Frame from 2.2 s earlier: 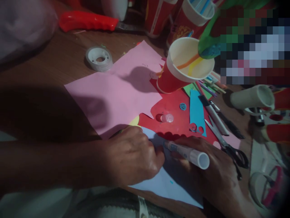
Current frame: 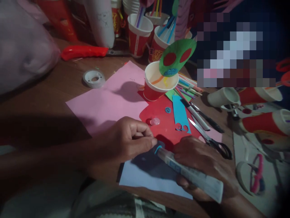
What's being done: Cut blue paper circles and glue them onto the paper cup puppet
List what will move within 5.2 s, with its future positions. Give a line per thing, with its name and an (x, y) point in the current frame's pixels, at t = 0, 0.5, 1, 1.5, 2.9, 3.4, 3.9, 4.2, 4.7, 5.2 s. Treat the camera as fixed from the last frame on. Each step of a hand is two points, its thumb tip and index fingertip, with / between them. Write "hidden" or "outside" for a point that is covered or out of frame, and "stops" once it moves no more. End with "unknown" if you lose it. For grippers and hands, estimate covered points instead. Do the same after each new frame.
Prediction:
white glue tube: (190, 174) (186, 177) (192, 144) (197, 121) (177, 108) (179, 111) (189, 113) (183, 110) (180, 109) (178, 108)
small patterned blue paper circle: (158, 150) (157, 148) (158, 153) (158, 153) hidden (153, 146) hidden hidden hidden hidden
left hand: (156, 140)/(148, 150) (154, 150)/(152, 156) (150, 146)/(145, 151) (150, 148)/(144, 150) (149, 147)/(148, 148) (150, 141)/(154, 144) (151, 148)/(147, 152) (150, 152)/(148, 153) (147, 147)/(152, 150) (153, 151)/(151, 152)

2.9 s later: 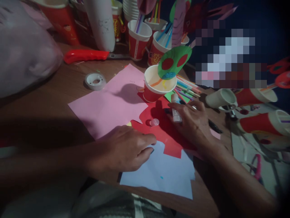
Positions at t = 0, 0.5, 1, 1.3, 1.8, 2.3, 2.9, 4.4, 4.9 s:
white glue tube: (176, 109) (178, 112) (188, 114) (182, 111) (179, 110) (177, 109) (188, 113) (175, 138) (170, 140)
small patterned blue paper circle: hidden (153, 146) hidden hidden hidden hidden (151, 154) stops
small patterned blue paper circle: (167, 111) (167, 111) (167, 111) (167, 111) (167, 112) (167, 112) (170, 120) (160, 146) (160, 147)
left hand: (149, 148)/(148, 149) (150, 141)/(154, 144) (151, 148)/(148, 152) (150, 152)/(148, 153) (147, 148)/(152, 151) (153, 151)/(152, 152) (157, 146)/(161, 144) (154, 150)/(154, 152) (154, 158)/(151, 152)
right hand: (176, 115)/(170, 106) (176, 117)/(171, 109) (176, 120)/(180, 107) (172, 116)/(174, 106) (177, 116)/(172, 104) (172, 116)/(169, 104) (175, 121)/(178, 106) (168, 144)/(166, 131) (166, 146)/(162, 134)

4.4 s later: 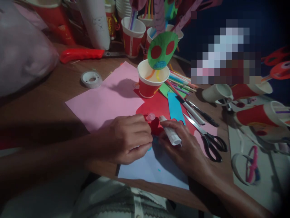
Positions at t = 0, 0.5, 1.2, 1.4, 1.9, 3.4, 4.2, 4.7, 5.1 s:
white glue tube: (170, 131) (166, 133) (181, 145) (177, 145) (169, 144) (167, 141) (169, 142) (165, 143) (170, 138)
left hand: (149, 142)/(150, 145) (150, 151)/(147, 146) (152, 153)/(145, 147) (152, 152)/(145, 147) (145, 141)/(144, 141) (144, 140)/(139, 144) stops
right hand: (164, 138)/(162, 125) (163, 140)/(158, 128) (175, 148)/(169, 137) (172, 146)/(168, 139) (164, 144)/(161, 139) (162, 142)/(159, 138) (162, 143)/(162, 139) (159, 144)/(158, 142) (168, 140)/(166, 138)

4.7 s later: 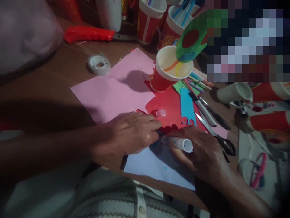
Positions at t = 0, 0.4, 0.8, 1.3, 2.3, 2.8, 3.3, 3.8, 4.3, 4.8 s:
white glue tube: (179, 142) (184, 137) (195, 136) (189, 135) (222, 104) (241, 99) (231, 93) (226, 98) stops
small patterned blue paper circle: (161, 138) (162, 138) (168, 141) (166, 139) (164, 118) (152, 89) (143, 76) (148, 76) stops
left hand: (152, 135)/(147, 140) (152, 135)/(148, 139) (160, 136)/(164, 134) (161, 135)/(164, 139) (159, 118)/(160, 121) (151, 92)/(145, 91) (141, 77)/(142, 77) (146, 77)/(147, 75) (146, 78)/(149, 75) (146, 75)/(146, 74)
right hand: (170, 142)/(169, 140) (179, 139)/(177, 137) (195, 134)/(186, 132) (192, 131)/(182, 133) (227, 112)/(222, 99) (231, 101)/(234, 96) (225, 101)/(239, 89) (214, 102)/(226, 88) (171, 91)/(174, 75) (161, 78)/(161, 66)

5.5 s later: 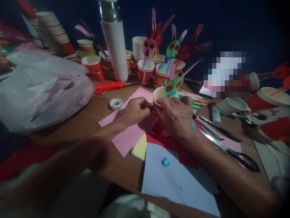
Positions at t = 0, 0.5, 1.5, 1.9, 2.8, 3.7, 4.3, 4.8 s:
small patterned blue paper circle: (151, 108) (153, 109) (152, 108) (152, 107) (148, 108) (143, 106) stops
red paper cup puppet with green bunny face: (163, 102) (163, 103) (163, 103) (163, 102) (160, 103) (157, 102) (156, 104) (158, 105)
left hand: (149, 110)/(152, 107) (150, 113)/(150, 109) (151, 110)/(154, 109) (150, 111)/(154, 108) (156, 115)/(152, 91) (156, 113)/(151, 94) (157, 115)/(154, 99) (157, 115)/(154, 99)
right hand: (156, 105)/(159, 104) (157, 105)/(159, 106) (158, 106)/(158, 105) (157, 106)/(159, 105) (156, 107)/(157, 104) (171, 119)/(167, 112) unknown

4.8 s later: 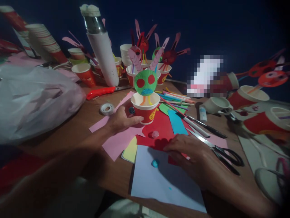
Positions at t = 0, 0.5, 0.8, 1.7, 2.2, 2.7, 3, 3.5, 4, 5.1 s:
small patterned blue paper circle: (155, 163) (155, 163) (157, 151) (162, 115) (162, 115) (163, 115) (163, 115) (162, 114) (162, 114) hidden
small patterned blue paper circle: (132, 111) (132, 111) (131, 111) (133, 112) (134, 112) (134, 112) (134, 113) (134, 112) (134, 112) (124, 105)
red paper cup puppet with green bunny face: (145, 108) (145, 109) (145, 109) (146, 112) (147, 112) (147, 112) (147, 112) (147, 112) (147, 112) (137, 103)
left hand: (144, 118)/(141, 102) (144, 118)/(143, 100) (144, 119)/(143, 100) (145, 122)/(146, 105) (146, 123)/(147, 107) (147, 123)/(147, 105) (145, 123)/(147, 107) (146, 123)/(147, 107) (145, 123)/(146, 108) (136, 111)/(131, 95)
right hand: (173, 152)/(165, 155) (154, 166)/(159, 162) (159, 162)/(159, 162) (166, 111)/(165, 114) (165, 111)/(165, 114) (165, 112)/(166, 111) (167, 110)/(165, 111) (163, 114)/(162, 111) (165, 113)/(164, 111) (171, 112)/(169, 111)

